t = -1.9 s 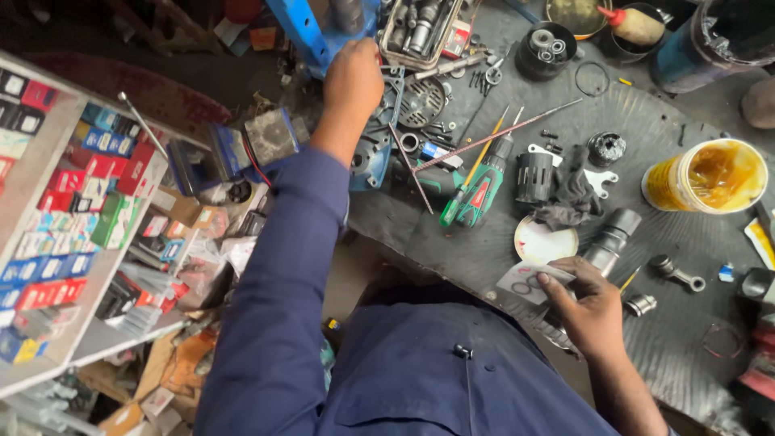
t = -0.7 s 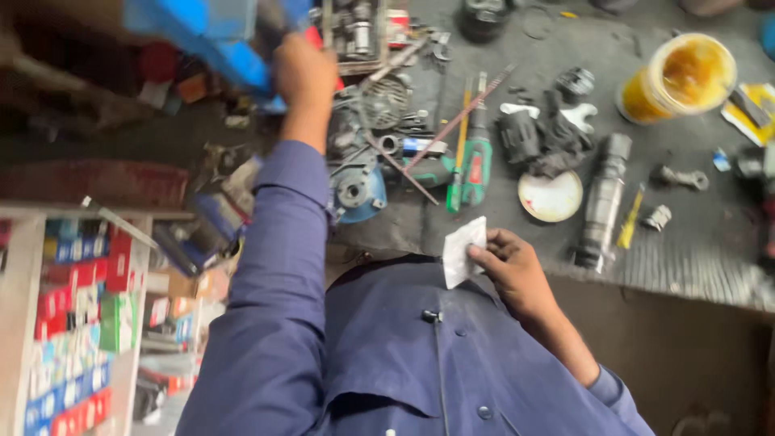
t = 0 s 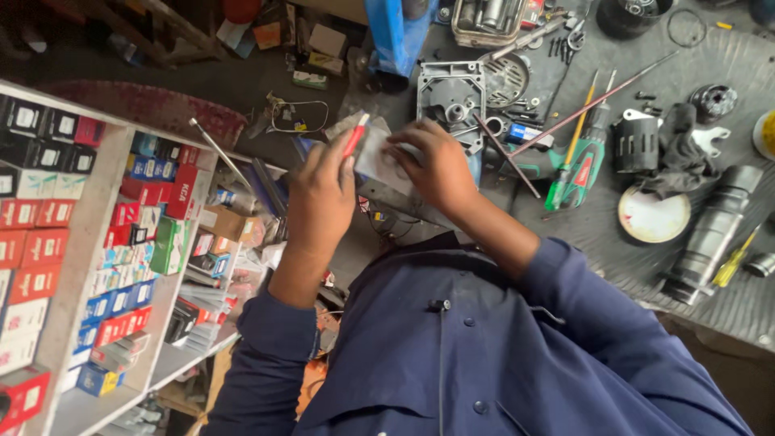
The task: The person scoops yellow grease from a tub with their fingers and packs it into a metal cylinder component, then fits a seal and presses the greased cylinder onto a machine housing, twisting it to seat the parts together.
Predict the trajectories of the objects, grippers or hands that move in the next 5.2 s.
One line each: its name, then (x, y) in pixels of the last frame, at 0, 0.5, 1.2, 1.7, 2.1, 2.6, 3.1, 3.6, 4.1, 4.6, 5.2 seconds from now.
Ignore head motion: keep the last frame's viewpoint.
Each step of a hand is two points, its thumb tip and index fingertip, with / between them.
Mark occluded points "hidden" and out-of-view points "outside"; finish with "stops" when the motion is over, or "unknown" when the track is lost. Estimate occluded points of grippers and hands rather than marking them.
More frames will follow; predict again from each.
small white plastic packet: (379, 157) (354, 140) (354, 149) (431, 199) (472, 236) (531, 282) (662, 318) (685, 309) (638, 271) (611, 248) (645, 264)
red utility knife: (355, 138) hidden hidden (379, 108) (438, 105) stops
left hand: (349, 161)/(349, 130) (345, 169)/(348, 131) (331, 196)/(334, 172) (354, 143)/(366, 127) (458, 184)/(461, 165) (503, 229)/(512, 224) (657, 311)/(672, 303) (677, 309)/(686, 291) (612, 272)/(615, 271) (605, 259)/(616, 248) (635, 271)/(642, 256)
right hand: (395, 154)/(392, 141) (371, 155)/(362, 138) (374, 151)/(363, 139) (447, 192)/(444, 180) (474, 244)/(486, 219) (542, 291)/(542, 262) (659, 312)/(656, 298) (684, 311)/(687, 304) (665, 272)/(662, 261) (642, 246)/(631, 239) (661, 282)/(689, 245)

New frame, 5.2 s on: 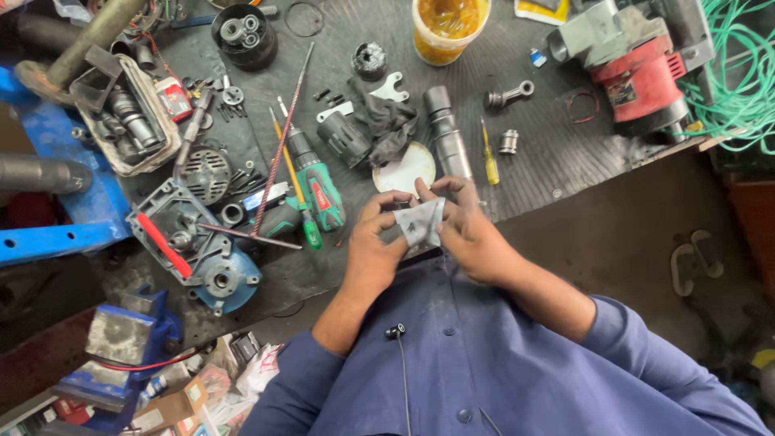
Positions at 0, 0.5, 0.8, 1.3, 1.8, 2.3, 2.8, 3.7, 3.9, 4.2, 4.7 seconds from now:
small white plastic packet: (420, 224) (492, 194) (552, 199) hidden hidden hidden hidden hidden hidden hidden hidden
short grooved steel striker piston: (509, 142) (509, 142) (509, 142) (513, 141) (515, 151) (539, 157) (538, 154) (552, 145) (553, 149) (544, 146) (551, 138)
black rubber O-ring: hidden hidden hidden (492, 173) (516, 156) (529, 158) hidden hidden (539, 154) (531, 151) (530, 143)
left hand: (419, 235)/(415, 219) (483, 204)/(487, 191) (534, 206)/(536, 194) (492, 173)/(488, 156) (520, 153)/(512, 145) (531, 154)/(522, 155) (540, 153)/(538, 148) (560, 161)/(543, 139) (547, 166)/(532, 150) (511, 158)/(512, 153) (512, 160)/(499, 154)
right hand: (441, 229)/(434, 187) (581, 193)/(562, 170) (574, 207)/(556, 178) (542, 153)/(521, 133) (527, 164)/(520, 144) (540, 175)/(527, 148) (542, 147)/(533, 144) (560, 139)/(540, 138) (554, 162)/(538, 145) (545, 161)/(546, 146) (496, 113)/(499, 87)

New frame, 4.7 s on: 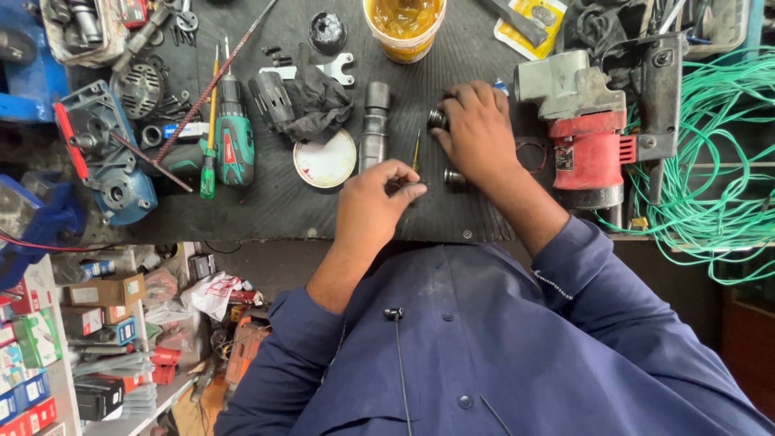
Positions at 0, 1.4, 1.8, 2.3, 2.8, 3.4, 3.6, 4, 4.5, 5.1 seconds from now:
metal connecting rod with piston: (442, 117) (479, 157) (482, 162) (487, 173) (463, 131) (459, 115) stops
long steel cylinder with flange: (374, 139) (374, 139) (374, 139) (374, 139) (374, 139) (361, 156) (344, 158) (407, 286) (427, 232) (454, 212)
black rubber O-ring: (397, 184) (461, 163) (470, 165) (482, 167) hidden hidden hidden hidden hidden hidden
left hand: (421, 188)/(411, 176) (471, 160)/(466, 148) (471, 167)/(470, 152) (475, 171)/(476, 164) (434, 159)/(428, 146) (304, 66)/(294, 48) (394, 52)/(374, 7) (456, 46)/(425, 10) outside (409, 303)/(441, 201)
right hand: (437, 134)/(444, 108) (493, 151)/(485, 149) (490, 159)/(496, 143) (501, 162)/(501, 145) (459, 144)/(453, 125) (378, 206)/(355, 202) (376, 201)/(352, 192) (422, 269)/(448, 239) (416, 233)/(439, 197) (423, 235)/(423, 186)

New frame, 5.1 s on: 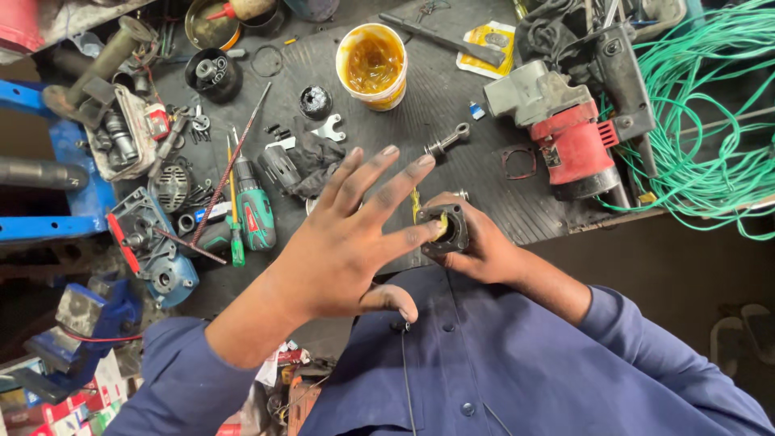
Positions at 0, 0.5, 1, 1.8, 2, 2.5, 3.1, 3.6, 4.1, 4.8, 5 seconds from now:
short grooved steel striker piston: (460, 196) (460, 196) (460, 196) (460, 196) (460, 196) (460, 196) (460, 196) (460, 196) (460, 196) (428, 194) (418, 193)
long steel cylinder with flange: (443, 229) (463, 239) (457, 249) (401, 248) (407, 266) (383, 283) (358, 301) (332, 330) (352, 320) (483, 225) (475, 213)
left hand: (426, 319)/(436, 223) (440, 296)/(433, 248) (439, 275)/(426, 255) (420, 272)/(389, 247) (417, 294)/(390, 274) (356, 292)/(387, 261) (333, 360)/(366, 294) (298, 385)/(334, 315) (329, 346)/(345, 290) (447, 196)/(473, 163) (422, 199)/(434, 154)
right hand: (436, 257)/(425, 213) (430, 265)/(421, 202) (437, 273)/(403, 219) (399, 277)/(389, 218) (404, 290)/(376, 242) (396, 287)/(363, 259) (386, 298)/(379, 263) (374, 300)/(381, 275) (388, 294)/(399, 279) (481, 234)/(505, 215) (462, 245)/(481, 216)

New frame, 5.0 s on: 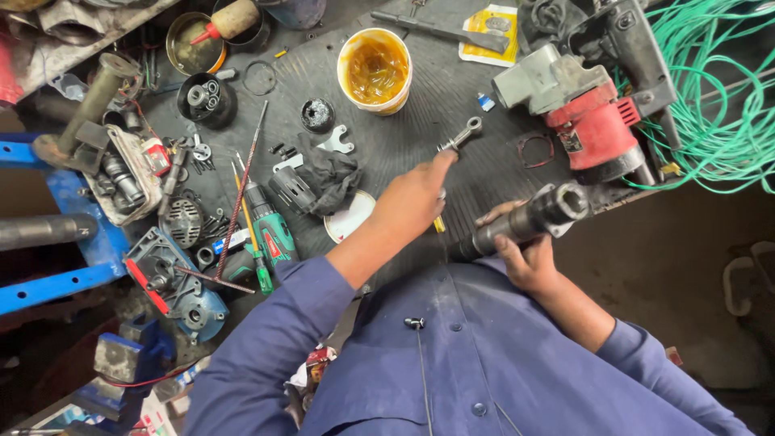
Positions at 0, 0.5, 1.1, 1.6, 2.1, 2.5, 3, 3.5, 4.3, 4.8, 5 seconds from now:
short grooved steel striker piston: (441, 193) (371, 62) hidden hidden (364, 70) (397, 112) (445, 150) (442, 161) (492, 166) (485, 247) (490, 247)
long steel cylinder with flange: (524, 220) (491, 240) (496, 234) (500, 219) (500, 222) (493, 224) (493, 224) (493, 224) (486, 249) (471, 272) (475, 277)
left hand: (445, 198)/(453, 152) (375, 74)/(376, 19) (373, 70)/(394, 41) (365, 73)/(388, 32) (357, 71)/(322, 25) (377, 117)/(371, 122) (423, 155)/(423, 139) (435, 213)/(455, 144) (507, 252)/(407, 224) (514, 251)/(412, 228) (511, 252)/(416, 231)
right hand: (493, 240)/(509, 208) (472, 270)/(469, 228) (468, 266)/(471, 227) (466, 279)/(489, 218) (470, 286)/(473, 224) (479, 178)/(460, 161) (437, 175)/(440, 146) (442, 184)/(442, 160) (477, 191)/(466, 161) (487, 276)/(468, 239) (490, 277)/(473, 242)

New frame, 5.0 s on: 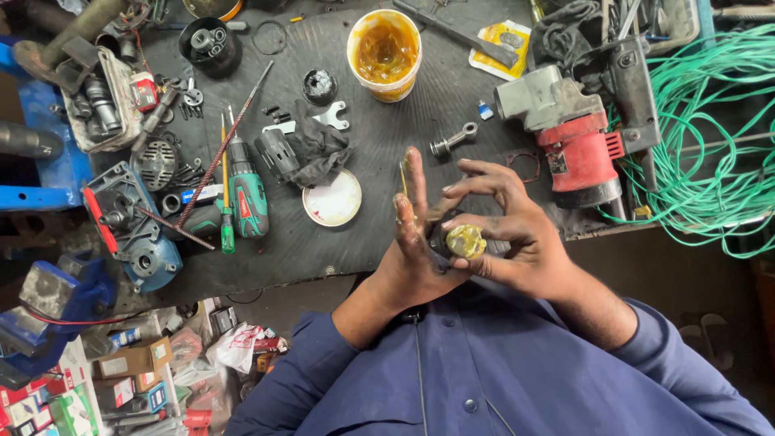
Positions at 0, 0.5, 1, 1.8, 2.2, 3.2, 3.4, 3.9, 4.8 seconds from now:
short grooved steel striker piston: (464, 241) (465, 241) (457, 249) (450, 261) hidden hidden hidden hidden hidden
long steel cylinder with flange: (443, 247) (469, 247) (466, 248) (459, 255) (469, 257) (467, 248) (465, 242) (453, 243) (464, 196)
left hand: (483, 253)/(394, 203) (481, 267)/(411, 221) (465, 264)/(460, 254) (456, 272)/(452, 263) (448, 270)/(443, 264) (425, 295)/(450, 254) (440, 308)/(453, 254) (454, 309)/(442, 230) (360, 246)/(372, 184)
right hand: (458, 271)/(449, 232) (460, 292)/(483, 177) (444, 286)/(465, 192) (439, 295)/(481, 205) (442, 296)/(486, 198) (427, 274)/(495, 183) (420, 258)/(485, 176) (419, 260)/(440, 172) (431, 215)/(469, 146)

